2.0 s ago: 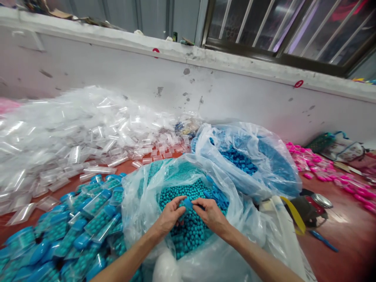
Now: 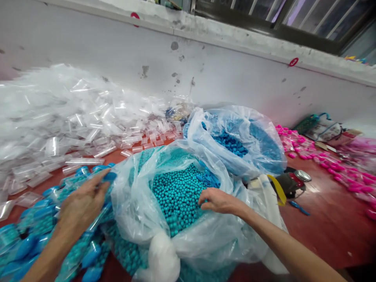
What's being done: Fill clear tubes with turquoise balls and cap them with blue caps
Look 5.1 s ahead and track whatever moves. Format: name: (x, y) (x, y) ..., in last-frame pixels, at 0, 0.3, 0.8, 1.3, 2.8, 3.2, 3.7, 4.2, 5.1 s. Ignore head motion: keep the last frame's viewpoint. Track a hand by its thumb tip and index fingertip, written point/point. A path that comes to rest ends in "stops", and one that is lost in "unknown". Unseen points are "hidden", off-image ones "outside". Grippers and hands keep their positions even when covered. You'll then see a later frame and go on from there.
clear tube of turquoise balls: hidden hidden (201, 203) (191, 192) (184, 196) (182, 197) (183, 197) (182, 196) (179, 196)
blue cap: hidden hidden hidden hidden (201, 175) (202, 176) (188, 188) (184, 187) (181, 185)
right hand: (202, 206)/(198, 208) (201, 216)/(194, 217) (205, 206)/(201, 200) (196, 194)/(190, 182) (204, 178)/(206, 178) (205, 178)/(205, 178) (190, 182)/(187, 183) (188, 186)/(183, 189) (179, 205)/(179, 178)

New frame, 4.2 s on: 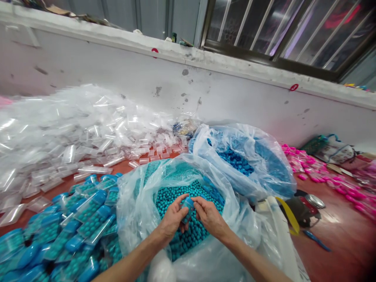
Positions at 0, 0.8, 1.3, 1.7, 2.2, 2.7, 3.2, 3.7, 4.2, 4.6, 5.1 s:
clear tube of turquoise balls: (186, 213) (183, 213) (183, 217) (124, 208) hidden hidden hidden hidden hidden hidden hidden
blue cap: (189, 203) (186, 201) (183, 205) (133, 195) hidden hidden hidden hidden hidden hidden hidden
clear tube of turquoise balls: hidden hidden hidden hidden hidden (172, 230) (171, 218) (174, 218) (175, 217) (174, 219) (173, 221)
blue cap: hidden hidden hidden hidden hidden hidden (191, 205) (178, 206) (179, 208) stops
left hand: (192, 206)/(189, 197) (189, 204)/(187, 192) (190, 206)/(189, 203) (134, 196)/(136, 187) (170, 235)/(178, 229) (172, 235)/(179, 233) (176, 212)/(174, 211) (179, 216)/(179, 213) (177, 211)/(176, 209) (178, 209)/(179, 200) (179, 210)/(178, 205)
right hand: (193, 202)/(188, 204) (183, 222)/(184, 193) (176, 223)/(182, 198) (181, 219)/(175, 216) (188, 231)/(186, 234) (206, 203)/(207, 204) (198, 206)/(195, 208) (180, 208)/(175, 207) (186, 207)/(180, 205) (183, 206)/(179, 211) (184, 216)/(178, 214)

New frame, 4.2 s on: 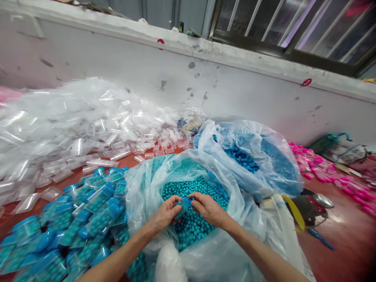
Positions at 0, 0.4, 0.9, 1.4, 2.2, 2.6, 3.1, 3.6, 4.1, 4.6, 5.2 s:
clear tube of turquoise balls: (182, 211) (181, 213) (180, 214) (181, 208) (97, 206) hidden hidden hidden hidden hidden hidden
blue cap: (186, 203) (184, 202) (183, 204) (183, 196) (107, 192) hidden hidden hidden hidden hidden hidden
clear tube of turquoise balls: hidden hidden hidden hidden hidden (182, 224) (177, 215) (181, 212) (179, 209) (178, 211) (180, 215)
blue cap: hidden hidden hidden hidden hidden hidden hidden (202, 199) (186, 201) (183, 204) (183, 204)
left hand: (184, 205)/(182, 203) (185, 203)/(185, 195) (186, 204)/(185, 200) (185, 199)/(185, 189) (103, 199)/(103, 186) (178, 224)/(185, 219) (182, 214)/(181, 215) (182, 214)/(185, 204) (181, 209)/(182, 204) (181, 206)/(181, 204) (186, 207)/(185, 200)
right hand: (193, 202)/(187, 200) (190, 201)/(185, 206) (191, 211)/(185, 208) (181, 220)/(182, 191) (191, 234)/(185, 226) (192, 225)/(185, 221) (214, 192)/(212, 196) (199, 203)/(200, 202) (185, 206)/(181, 200) (189, 207)/(184, 203) (189, 207)/(186, 215)

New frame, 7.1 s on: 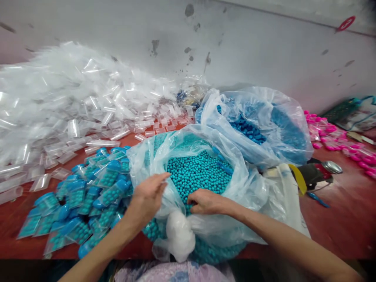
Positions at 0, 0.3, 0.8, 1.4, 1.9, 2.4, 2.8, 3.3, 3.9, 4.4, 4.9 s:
clear tube of turquoise balls: (189, 208) (187, 194) (181, 193) (189, 186) (190, 187) (186, 188) (188, 189) (185, 190) (188, 187) (188, 188) (138, 184)
blue cap: hidden hidden hidden hidden hidden (202, 172) (191, 180) (188, 182) (190, 176) (187, 179) (138, 173)
left hand: (163, 183)/(169, 174) (188, 199)/(192, 196) (188, 189)/(185, 189) (196, 182)/(193, 179) (195, 181)/(193, 179) (194, 182)/(192, 181) (195, 185)/(194, 178) (192, 180)/(189, 177) (195, 181)/(193, 169) (192, 182)/(191, 178) (134, 177)/(134, 162)
right hand: (193, 211)/(190, 211) (193, 194)/(189, 190) (199, 231)/(188, 228) (208, 183)/(206, 185) (202, 181)/(197, 179) (198, 178)/(200, 175) (195, 181)/(190, 184) (199, 188)/(190, 183) (186, 209)/(191, 169) (185, 199)/(184, 177) (139, 194)/(135, 164)

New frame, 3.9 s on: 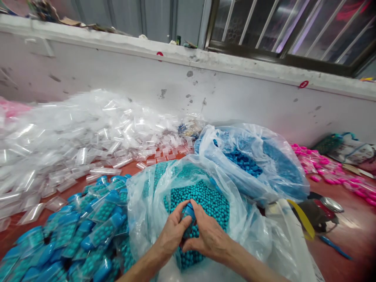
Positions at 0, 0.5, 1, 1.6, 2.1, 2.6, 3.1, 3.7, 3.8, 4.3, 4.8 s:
clear tube of turquoise balls: (187, 224) (186, 225) (136, 218) hidden hidden hidden hidden hidden hidden hidden hidden
blue cap: (189, 211) (186, 214) (138, 205) hidden hidden hidden hidden hidden hidden hidden hidden
pile of filled, capped tubes: (76, 231) (76, 231) (76, 231) (62, 253) (48, 267) (52, 270) outside outside outside outside outside
left hand: (194, 216)/(192, 202) (191, 217)/(189, 213) (134, 209)/(136, 192) (60, 244)/(73, 231) outside (16, 273)/(30, 253) outside outside outside outside/(82, 275) outside
right hand: (184, 252)/(190, 202) (183, 239)/(183, 211) (136, 230)/(136, 195) (52, 265)/(61, 225) outside outside outside outside outside outside (136, 259)/(131, 250)

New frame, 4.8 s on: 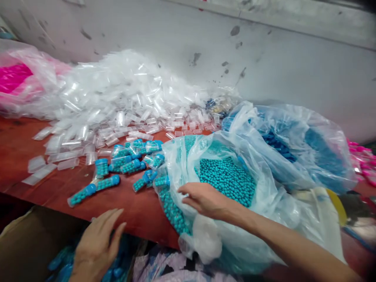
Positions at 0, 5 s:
left hand: (121, 228)/(121, 209) (167, 143)/(171, 147)
right hand: (184, 203)/(177, 196) (184, 118)/(178, 117)

